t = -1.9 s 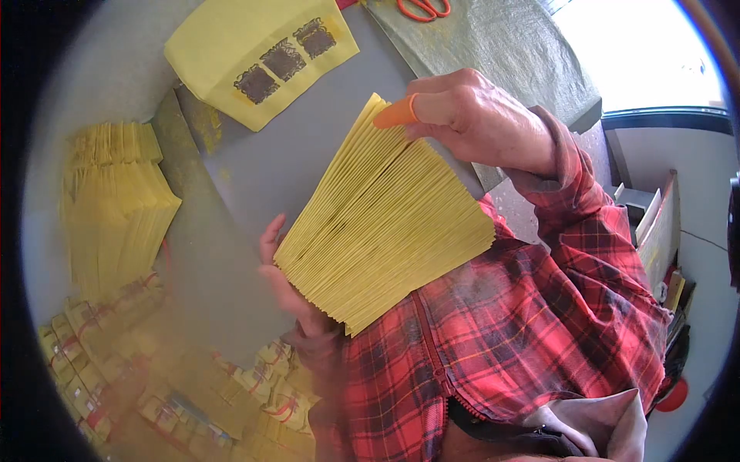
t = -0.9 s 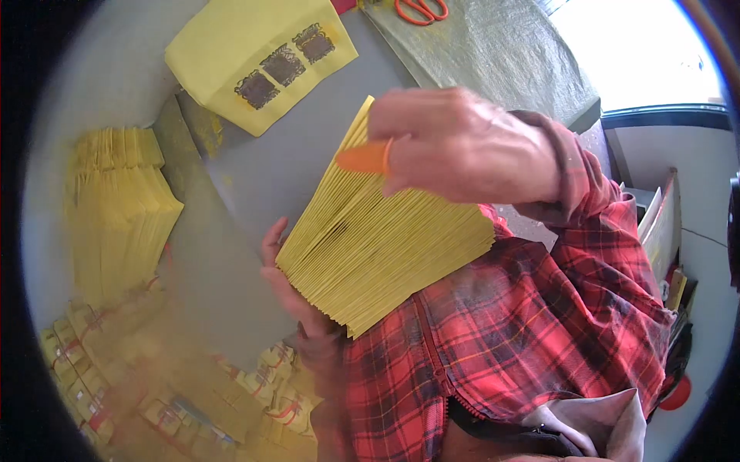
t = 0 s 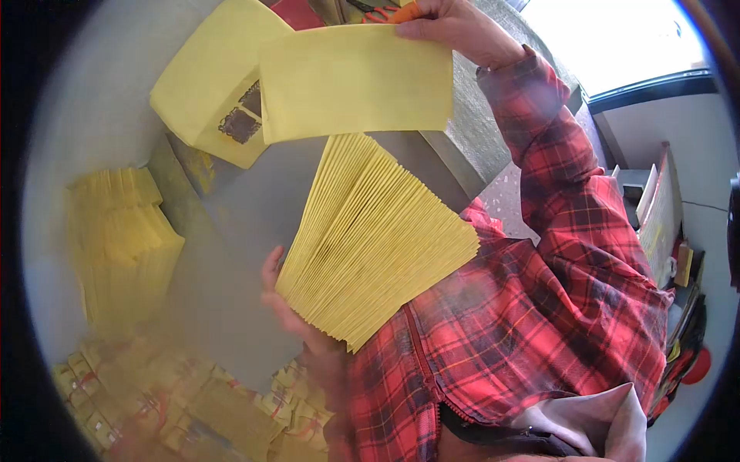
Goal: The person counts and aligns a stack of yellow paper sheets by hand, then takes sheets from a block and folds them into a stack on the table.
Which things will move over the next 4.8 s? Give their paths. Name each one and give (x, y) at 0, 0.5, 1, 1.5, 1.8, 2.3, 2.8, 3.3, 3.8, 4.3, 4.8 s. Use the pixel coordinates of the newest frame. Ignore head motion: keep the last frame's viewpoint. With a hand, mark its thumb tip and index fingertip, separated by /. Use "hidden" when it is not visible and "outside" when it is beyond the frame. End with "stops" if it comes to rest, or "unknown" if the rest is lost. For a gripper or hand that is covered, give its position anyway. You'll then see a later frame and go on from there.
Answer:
thick stack of yellow paper sheets: (372, 240) (368, 239) (368, 242) (376, 249) (372, 234) (369, 236) (368, 238) (365, 250) (393, 273) (363, 239) (338, 221)
folded yellow sheet with foil squares: (356, 81) (435, 45) (408, 26) stops
folded yellow sheet with foil squares: hidden hidden hidden (344, 109) (386, 49) (424, 45) (427, 64) stops
left hand: (267, 297)/(278, 248) (260, 293)/(283, 246) (260, 292)/(281, 245) (262, 296)/(282, 242) (259, 297)/(285, 242) (258, 298)/(285, 244) (255, 292)/(287, 243) (259, 298)/(300, 247) (336, 343)/(334, 299) (323, 296)/(311, 279) (300, 260)/(289, 243)
right hand: (395, 29)/(383, 34) (481, 55)/(469, 43) (377, 159)/(354, 162) (391, 16)/(377, 14) outside (493, 59)/(490, 47) (351, 101)/(332, 96) (404, 127)/(362, 156) (463, 231)/(432, 222) (438, 211)/(409, 182) (392, 189)/(390, 149)

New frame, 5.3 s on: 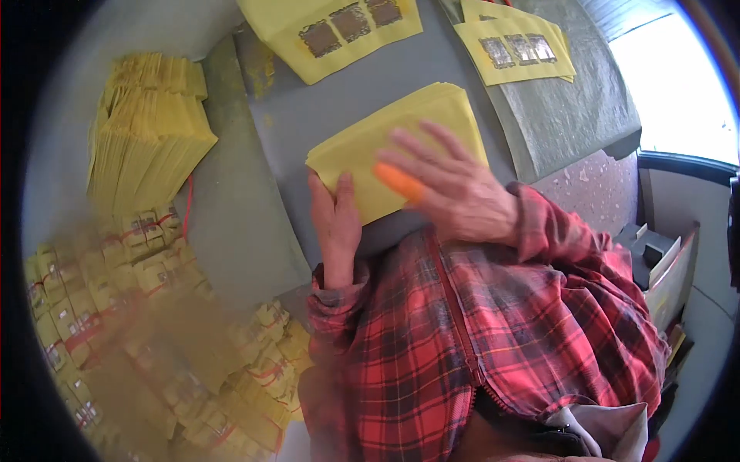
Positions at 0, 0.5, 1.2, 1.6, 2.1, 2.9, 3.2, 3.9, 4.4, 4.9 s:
thick stack of yellow paper sheets: (393, 148) (417, 124) (402, 163) (416, 215) (371, 164) (369, 149) (255, 206) (192, 209) stops
left hand: (345, 177)/(327, 161) (385, 159)/(359, 119) (388, 196)/(369, 147) (385, 253)/(384, 221) (359, 217)/(324, 191) (335, 212)/(305, 194) (233, 250)/(219, 236) (173, 237)/(172, 233) (170, 258)/(171, 253) (302, 203)/(297, 186)
right hand: (411, 200)/(389, 162) (388, 176)/(372, 146) (420, 133)/(409, 102) (430, 179)/(409, 146) (453, 155)/(414, 99) (421, 134)/(413, 114) (308, 185)/(308, 170) (212, 197)/(218, 191) (299, 176)/(266, 152) (515, 94)/(508, 54)

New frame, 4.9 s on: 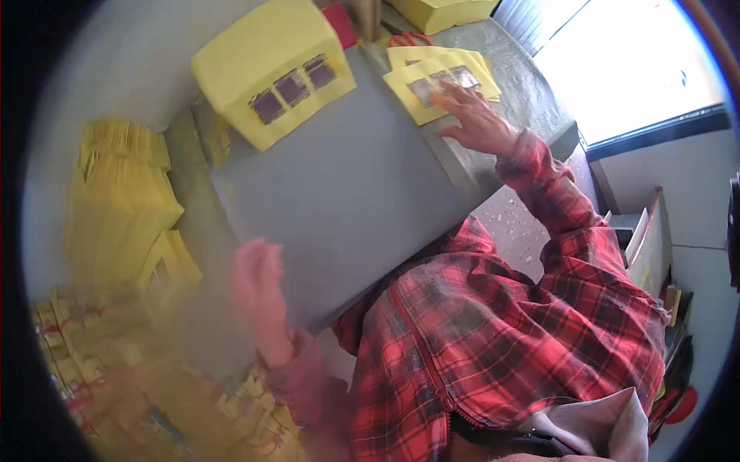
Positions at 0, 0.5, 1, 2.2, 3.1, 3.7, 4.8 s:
folded yellow sheet with foil squares: (428, 54) (428, 54) (428, 54) (440, 89) (450, 84) (336, 128) (281, 195)
folded yellow sheet with foil squares: (442, 84) (447, 87) (447, 87) (476, 62) (472, 74) (323, 128) (282, 196)
left hand: (268, 260)/(261, 245) (403, 173)/(400, 158) (387, 199)/(384, 187) (414, 82)/(404, 64) (442, 74)/(438, 70) (298, 209)/(267, 190) (279, 249)/(239, 237)
right hand: (446, 127)/(433, 92) (455, 117)/(445, 102) (449, 109)/(442, 97) (469, 90)/(464, 78) (454, 119)/(454, 81) (372, 121)/(359, 100) (313, 187)/(312, 178)

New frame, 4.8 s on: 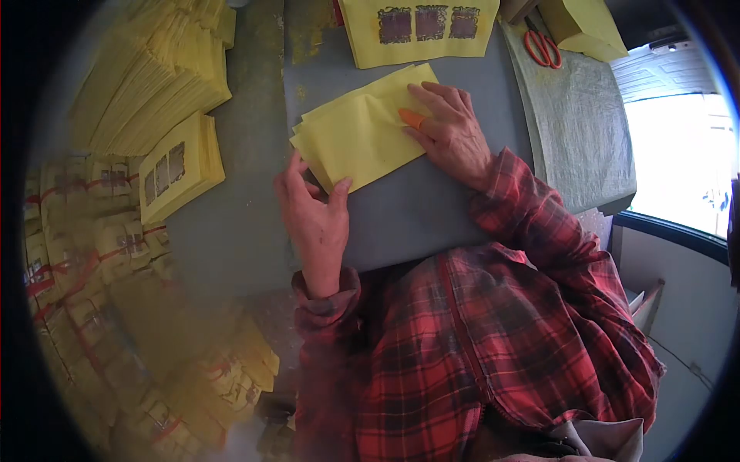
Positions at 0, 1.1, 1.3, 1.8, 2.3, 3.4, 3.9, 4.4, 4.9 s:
folded yellow sheet with foil squares: (370, 125) (433, 189) (435, 188) (439, 190) (439, 193) (422, 202) (433, 212) stops
left hand: (342, 183)/(301, 151) (402, 235)/(384, 220) (401, 234)/(378, 213) (399, 232)/(371, 208) (395, 227)/(374, 207) (386, 243)/(383, 220) (369, 214)/(348, 181) (349, 197)/(305, 173) (406, 248)/(395, 241)
right hand: (411, 132)/(412, 122) (482, 165)/(493, 137) (485, 164)/(493, 135) (480, 169)/(489, 150) (479, 164)/(489, 156) (467, 176)/(464, 140) (419, 126)/(418, 107) (438, 150)/(437, 129) (498, 186)/(511, 143)

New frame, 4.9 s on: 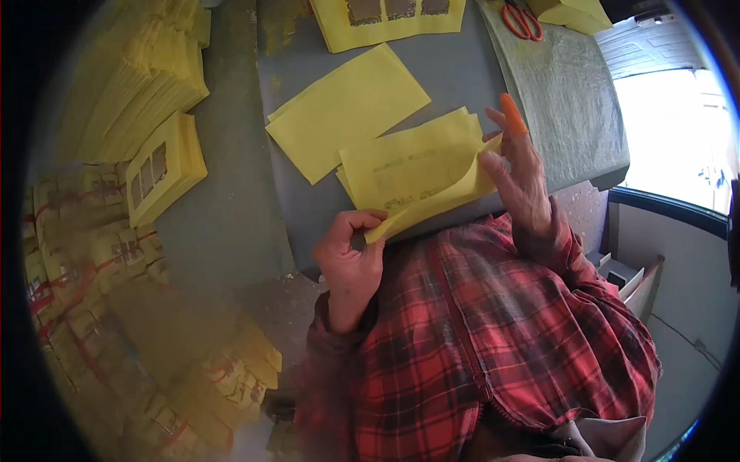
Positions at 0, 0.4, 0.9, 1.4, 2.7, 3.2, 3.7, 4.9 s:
folded yellow sheet with foil squares: (347, 111) (347, 111) (347, 111) (347, 111) (347, 111) (347, 111) (337, 110) (429, 167)
left hand: (387, 227)/(375, 220) (385, 211)/(369, 208) (386, 216)/(359, 202) (382, 205)/(350, 184) (388, 199)/(385, 171) (356, 209)/(348, 180) (322, 180)/(284, 152) (391, 228)/(379, 223)
right hand: (479, 157)/(489, 112) (474, 142)/(485, 109) (466, 136)/(469, 120) (463, 130)/(466, 119) (406, 174)/(393, 138) (427, 134)/(408, 94) (372, 111)/(370, 96) (483, 148)/(493, 106)

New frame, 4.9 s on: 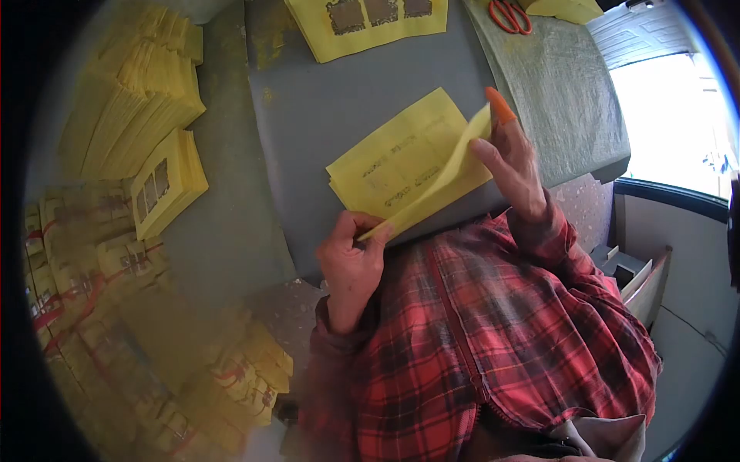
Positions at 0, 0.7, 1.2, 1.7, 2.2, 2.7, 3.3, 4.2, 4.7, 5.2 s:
folded yellow sheet with foil squares: (445, 199) (445, 199) (445, 199) (445, 199) (445, 199) (445, 199) (464, 175) (387, 211) (283, 241) (316, 157)
folded yellow sheet with foil squares: (419, 171) (402, 155) (401, 157) (420, 151) (413, 159) (408, 173) (406, 179) (362, 217) (317, 133) (322, 122)
left hand: (384, 232)/(372, 228) (377, 209)/(347, 193) (375, 207)/(346, 190) (372, 211)/(348, 187) (375, 198)/(366, 162) (338, 214)/(325, 181) (318, 236)/(304, 214) (322, 288)/(307, 273) (347, 247)/(324, 195) (293, 196)/(264, 175)
right hand: (472, 148)/(481, 105) (455, 125)/(465, 120) (452, 122)/(461, 110) (363, 194)/(341, 160) (400, 163)/(384, 128) (428, 202)/(412, 165) (412, 238)/(396, 221) (378, 258)/(355, 248) (352, 161)/(325, 120) (427, 104)/(405, 63)

